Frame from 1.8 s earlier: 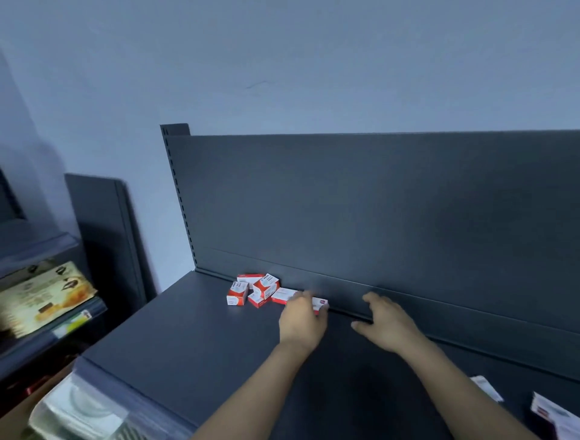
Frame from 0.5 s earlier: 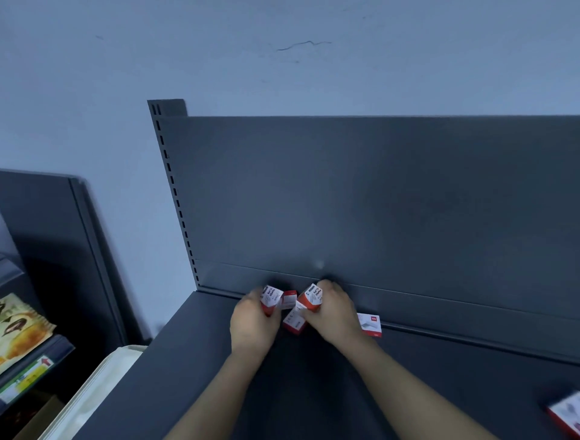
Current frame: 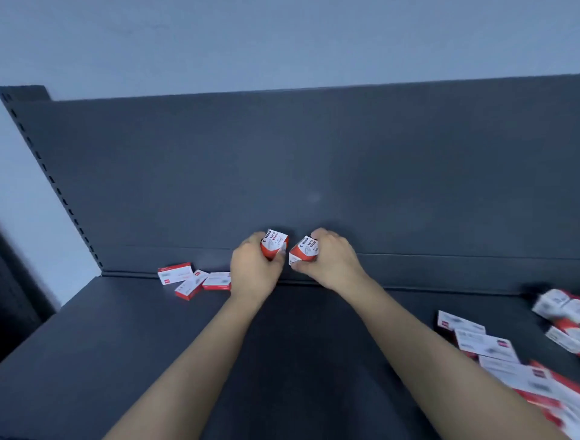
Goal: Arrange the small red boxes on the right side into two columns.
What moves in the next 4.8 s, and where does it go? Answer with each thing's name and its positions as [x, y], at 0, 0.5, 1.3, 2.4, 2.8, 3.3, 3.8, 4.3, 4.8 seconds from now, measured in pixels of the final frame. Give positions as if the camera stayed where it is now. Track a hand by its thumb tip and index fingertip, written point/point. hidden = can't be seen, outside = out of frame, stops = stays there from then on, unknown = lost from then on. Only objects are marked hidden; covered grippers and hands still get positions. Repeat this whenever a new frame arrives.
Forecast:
red and white paper clip box: [274, 244] [471, 259] outside hidden hidden hidden hidden outside outside
red and white paper clip box: [304, 250] [507, 278] outside hidden hidden hidden hidden outside outside
red and white staple box: [191, 284] [191, 284] [191, 284] [191, 284] [191, 284] [200, 280] [205, 253] [336, 248] [428, 314]
red and white staple box: [217, 280] [217, 280] [217, 280] [217, 280] [217, 280] [218, 281] [232, 256] [396, 265] [489, 322]
left hand: [282, 243]/[273, 239] [468, 262]/[452, 264] outside [307, 257]/[291, 248] [200, 279]/[189, 277] [206, 286]/[194, 282] [206, 258]/[197, 256] [341, 252]/[329, 244] [437, 320]/[424, 310]
right hand: [292, 262]/[310, 247] [484, 291]/[496, 273] outside [315, 254]/[321, 225] [223, 285]/[239, 267] [218, 285]/[226, 273] [231, 260]/[239, 244] [393, 270]/[402, 246] [492, 331]/[489, 302]

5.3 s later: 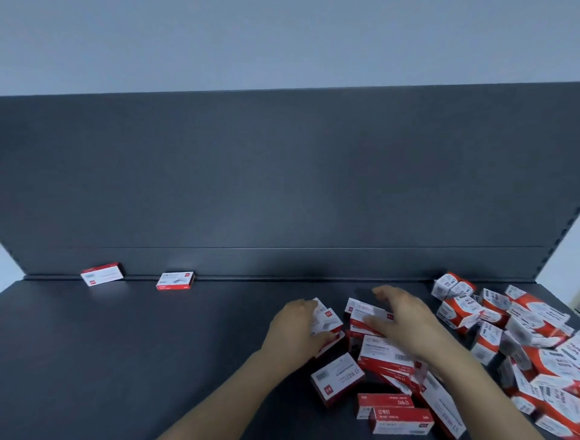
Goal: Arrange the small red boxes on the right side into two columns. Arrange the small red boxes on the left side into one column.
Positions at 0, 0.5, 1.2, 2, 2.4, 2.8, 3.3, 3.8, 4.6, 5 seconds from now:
red and white staple box: [101, 274] [101, 274] [115, 271] [126, 272] [158, 247] [262, 274] [341, 386] [327, 402] [385, 404] [403, 402]
red and white staple box: [175, 280] [175, 280] [166, 280] [169, 286] [190, 270] [318, 304] [423, 394] [410, 408] outside outside
red and white staple box: [401, 421] [401, 421] [401, 421] [401, 421] [401, 421] [401, 421] [401, 421] [401, 421] [401, 421] [416, 427]
left hand: [334, 325]/[321, 303] [208, 265]/[197, 250] [102, 271]/[98, 259] [96, 275]/[104, 270] [142, 244]/[140, 245] [260, 273]/[259, 269] [354, 385]/[355, 372] [334, 398]/[338, 375] outside/[412, 431] outside/[424, 409]
right hand: [361, 315]/[368, 283] [222, 272]/[236, 242] [153, 285]/[169, 268] [164, 290]/[175, 275] [181, 276]/[198, 262] [310, 315]/[321, 292] [419, 423]/[414, 386] [412, 422]/[395, 389] outside/[455, 439] [464, 406]/[456, 387]

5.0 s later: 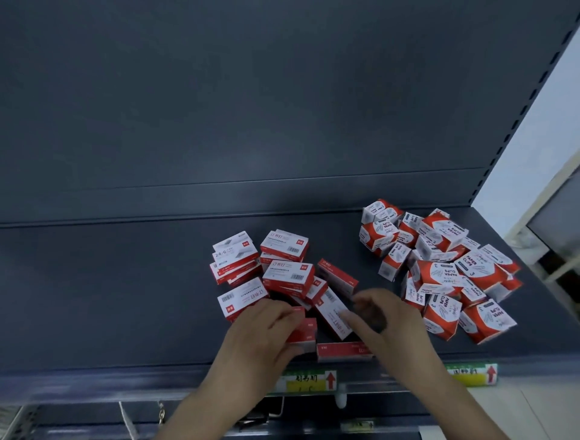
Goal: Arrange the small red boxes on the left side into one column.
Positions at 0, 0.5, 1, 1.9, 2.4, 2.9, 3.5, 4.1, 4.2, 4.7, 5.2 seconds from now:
red and white staple box: [295, 315] [289, 320] [293, 326] [280, 336] stops
red and white staple box: [284, 244] [284, 244] [284, 244] [284, 244] [284, 244] [284, 244] [284, 244] [284, 244] [284, 244] [294, 294] [327, 273]
red and white staple box: [302, 334] [300, 335] [292, 340] [280, 352] stops
red and white staple box: [274, 315] [284, 314] [294, 313] [275, 326] stops
red and white staple box: [333, 313] [334, 315] [339, 330] [336, 335] stops
red and white staple box: [288, 274] [288, 274] [288, 274] [292, 278] [334, 273] [336, 320] stops
red and white staple box: hidden hidden hidden hidden [289, 284] [301, 288] [286, 288] [300, 315] [299, 315] [284, 314] [284, 314]
red and white staple box: hidden hidden hidden hidden hidden hidden [304, 281] [330, 311] stops
red and white staple box: [243, 298] [243, 298] [243, 298] [243, 298] [243, 298] [243, 298] [243, 298] [243, 298] [243, 298] [248, 292] [245, 277]
left hand: [310, 349]/[307, 319] [301, 350]/[303, 325] [313, 350]/[309, 288] [283, 287]/[279, 255] [283, 293]/[289, 265] [304, 291]/[313, 267] [296, 296]/[289, 282] [311, 313]/[298, 315] [309, 306]/[298, 310] [259, 297]/[247, 283] [256, 291]/[247, 268]
right hand: [338, 314]/[347, 301] [325, 309]/[335, 303] [328, 335]/[325, 325] [294, 287]/[303, 257] [328, 292]/[341, 270] [339, 320]/[332, 314] [295, 289]/[309, 273] [336, 309]/[329, 307] [334, 305]/[328, 306] [291, 297]/[302, 274] [335, 271]/[331, 265]

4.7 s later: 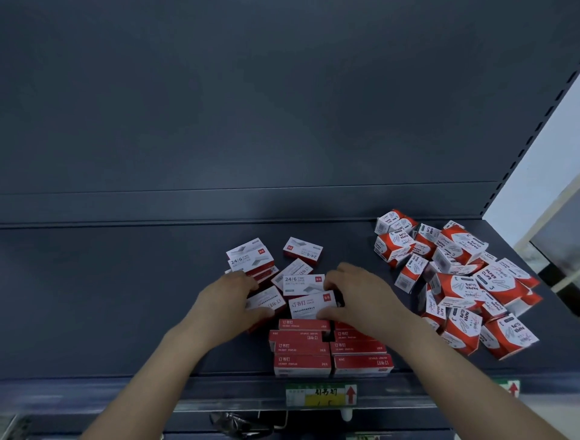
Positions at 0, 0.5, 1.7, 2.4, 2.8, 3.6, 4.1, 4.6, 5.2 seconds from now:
red and white staple box: [312, 304] [346, 283] [354, 314] stops
red and white staple box: [266, 300] [264, 286] [301, 314] stops
red and white staple box: hidden [265, 311] [265, 311] [256, 302] [287, 297] [298, 303] stops
red and white staple box: [355, 287] [355, 287] [355, 287] [364, 300] [356, 302] stops
red and white staple box: [303, 284] [303, 284] [303, 284] [303, 284] [306, 281] [374, 265] [377, 281] [363, 293] [347, 296]
red and white staple box: [334, 304] [334, 304] [334, 304] [334, 304] [334, 304] [327, 294] [326, 280] [310, 294] [308, 296]
left hand: [277, 306]/[263, 291] [275, 301]/[266, 277] [265, 294]/[254, 287] [261, 301]/[249, 299] [291, 295]/[293, 289] [311, 291]/[332, 286] [326, 281]/[325, 277] [309, 293]/[306, 293] [304, 284]/[307, 275]
right hand: [311, 307]/[321, 284] [355, 281]/[352, 276] [361, 275]/[369, 268] [359, 301]/[359, 296] [306, 286]/[309, 270] [373, 264]/[373, 255] [376, 281]/[376, 276] [359, 298]/[353, 289] [353, 294]/[343, 276]

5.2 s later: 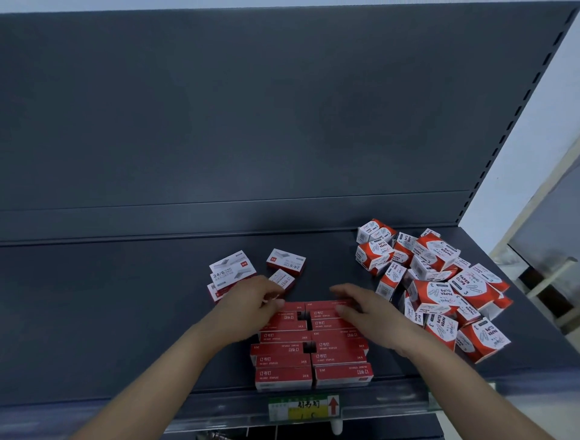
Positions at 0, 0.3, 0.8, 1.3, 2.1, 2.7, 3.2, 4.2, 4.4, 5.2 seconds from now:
red and white staple box: [233, 274] [233, 274] [238, 265] [235, 265] [289, 299] [284, 298] stops
red and white staple box: [280, 281] [280, 281] [280, 281] [277, 284] [322, 297] [330, 298] stops
red and white staple box: [285, 261] [285, 261] [285, 261] [285, 261] [285, 261] [283, 260] [323, 264] hidden hidden [330, 289]
red and white staple box: hidden [231, 284] [231, 284] [231, 284] [231, 284] [237, 278] [266, 263] [286, 291] stops
red and white staple box: hidden hidden hidden [243, 291] [243, 291] [243, 291] [243, 291] [243, 282] [242, 284] [292, 279]
red and white staple box: [227, 260] [227, 260] [227, 260] [227, 260] [227, 260] [227, 260] [226, 261] [222, 262] [226, 261] [320, 278]
left hand: [285, 295]/[289, 286] [266, 307]/[271, 297] [246, 267]/[230, 253] [241, 275]/[229, 255] [285, 294]/[290, 298] [243, 287]/[223, 280] [265, 261]/[268, 255] [244, 293]/[235, 272] [243, 293]/[236, 270] [290, 277]/[290, 274]
right hand: [334, 304]/[325, 286] [344, 307]/[335, 294] [285, 283]/[276, 260] [284, 294]/[277, 270] [329, 293]/[325, 294] [283, 259]/[291, 251] [323, 261]/[319, 254] [225, 269]/[230, 265] [227, 269]/[234, 264] [324, 278]/[315, 276]

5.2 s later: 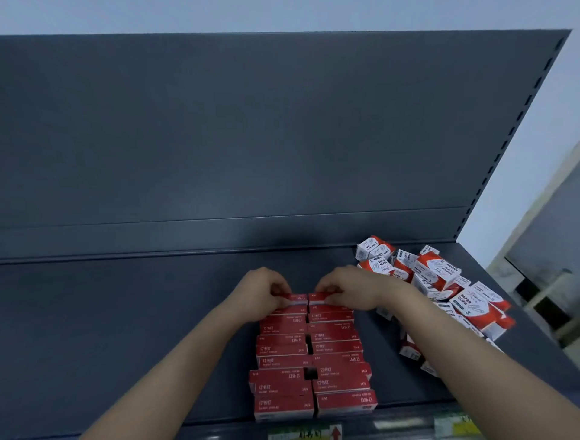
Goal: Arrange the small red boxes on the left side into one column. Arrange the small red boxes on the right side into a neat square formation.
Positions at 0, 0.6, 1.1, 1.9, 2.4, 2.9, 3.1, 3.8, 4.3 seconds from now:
red and white paper clip box: [435, 316] [435, 316] [435, 316] [435, 316] [436, 315] [436, 315] [430, 312] [400, 319] [437, 365]
red and white paper clip box: hidden [442, 359] [442, 359] [442, 359] [442, 359] [442, 359] [445, 358] [431, 376] [457, 392]
red and white paper clip box: hidden [487, 363] [487, 363] [487, 363] [497, 363] [506, 364] [487, 359] [497, 361] [504, 363]
left hand: [289, 298]/[290, 294] [261, 282]/[269, 278] [252, 303]/[271, 296] [270, 300]/[306, 327] [375, 302]/[373, 280] [460, 333]/[440, 290] [453, 330]/[432, 290] [426, 336]/[412, 310] [468, 379]/[445, 328]
right hand: [324, 298]/[315, 296] [346, 288]/[345, 277] [358, 305]/[355, 294] [346, 304]/[347, 290] [421, 305]/[416, 292] [483, 363]/[477, 346] [464, 361]/[446, 334] [430, 391]/[411, 343] [486, 374]/[488, 328]

